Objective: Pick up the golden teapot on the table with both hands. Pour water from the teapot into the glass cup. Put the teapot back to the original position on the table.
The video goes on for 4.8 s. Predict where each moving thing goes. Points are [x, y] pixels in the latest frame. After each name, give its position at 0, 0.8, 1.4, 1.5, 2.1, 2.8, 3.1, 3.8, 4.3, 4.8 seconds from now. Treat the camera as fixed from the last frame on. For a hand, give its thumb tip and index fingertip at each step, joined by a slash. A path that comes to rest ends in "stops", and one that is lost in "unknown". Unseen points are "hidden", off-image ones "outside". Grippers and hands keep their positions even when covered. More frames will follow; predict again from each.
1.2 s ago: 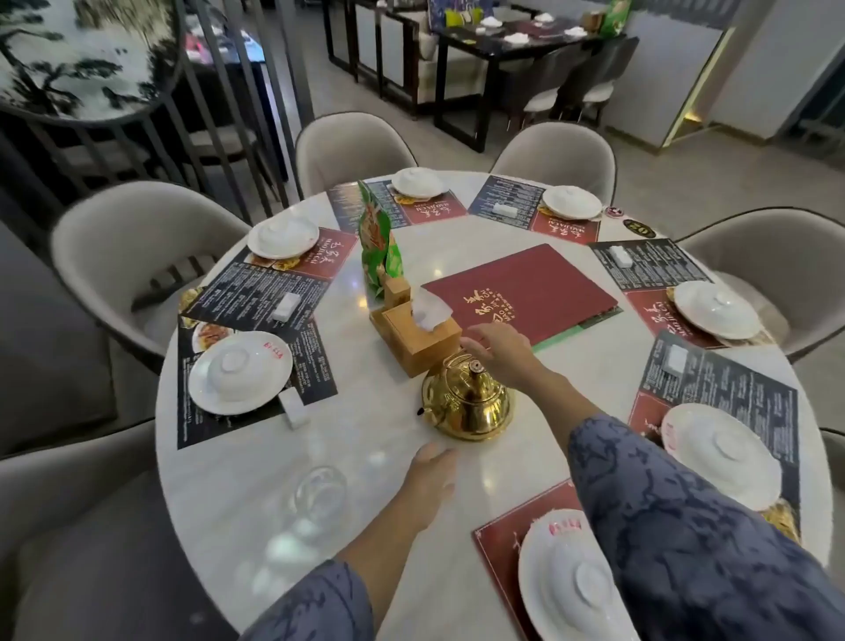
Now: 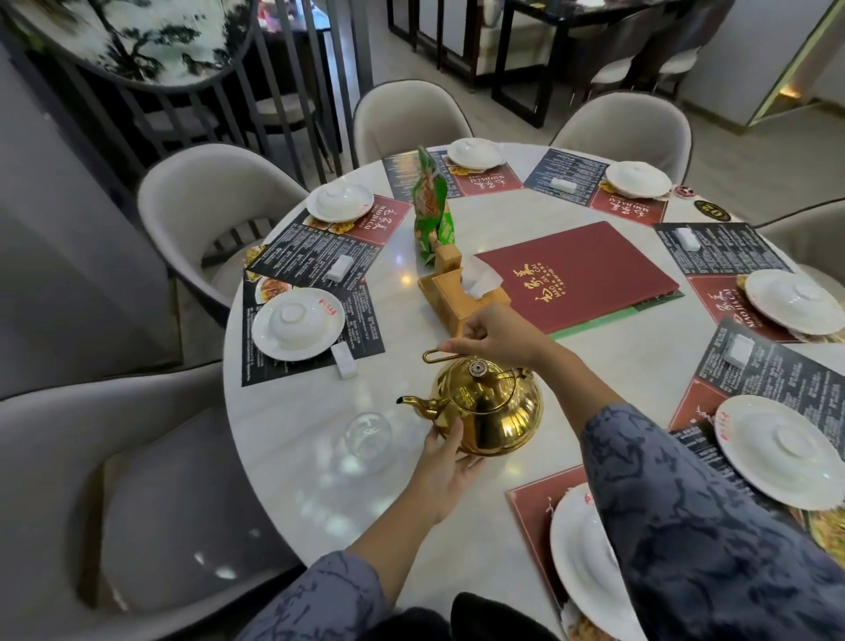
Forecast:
golden teapot: [485, 403] [463, 435] [464, 436] [464, 434] [472, 425] [475, 426] [474, 423] [476, 420] [477, 430] [487, 410]
left hand: [466, 423]/[455, 415] [440, 450]/[442, 445] [437, 448]/[448, 449] [438, 447]/[450, 448] [445, 443]/[456, 443] [448, 446]/[462, 446] [448, 443]/[462, 444] [449, 441]/[467, 444] [454, 448]/[452, 437] [468, 431]/[453, 420]
right hand: [439, 345]/[477, 353] [382, 381]/[422, 382] [371, 377]/[411, 374] [372, 375]/[410, 372] [375, 369]/[413, 366] [376, 373]/[417, 364] [374, 370]/[414, 361] [373, 369]/[412, 358] [392, 371]/[436, 374] [448, 340]/[495, 355]

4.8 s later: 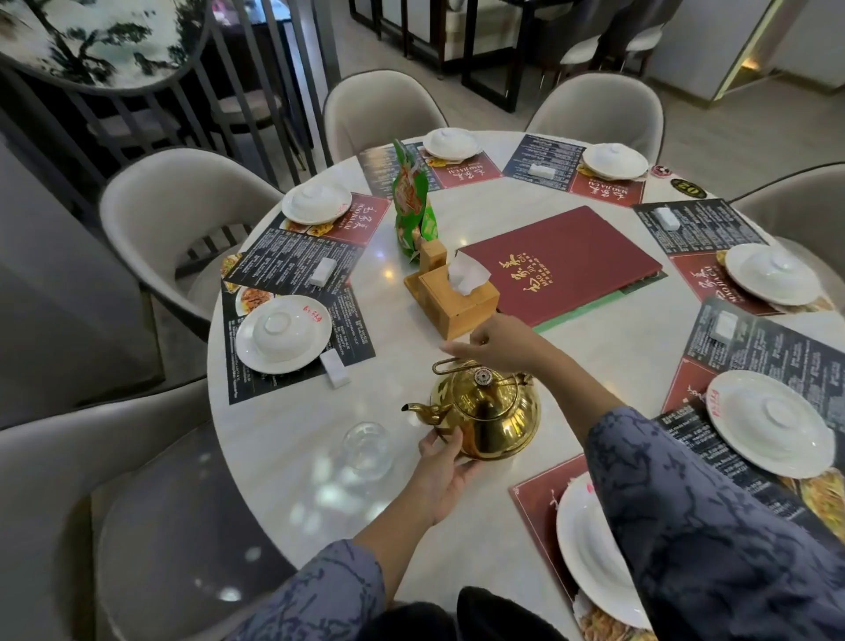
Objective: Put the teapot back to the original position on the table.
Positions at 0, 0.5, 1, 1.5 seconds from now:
golden teapot: [486, 411] [514, 368] [520, 354] [523, 353]
left hand: [468, 434]/[451, 422] [502, 404]/[486, 387] [507, 394]/[494, 379] [497, 394]/[498, 391]
right hand: [441, 344]/[491, 356] [512, 312]/[530, 320] [518, 301]/[538, 307] [515, 291]/[534, 311]

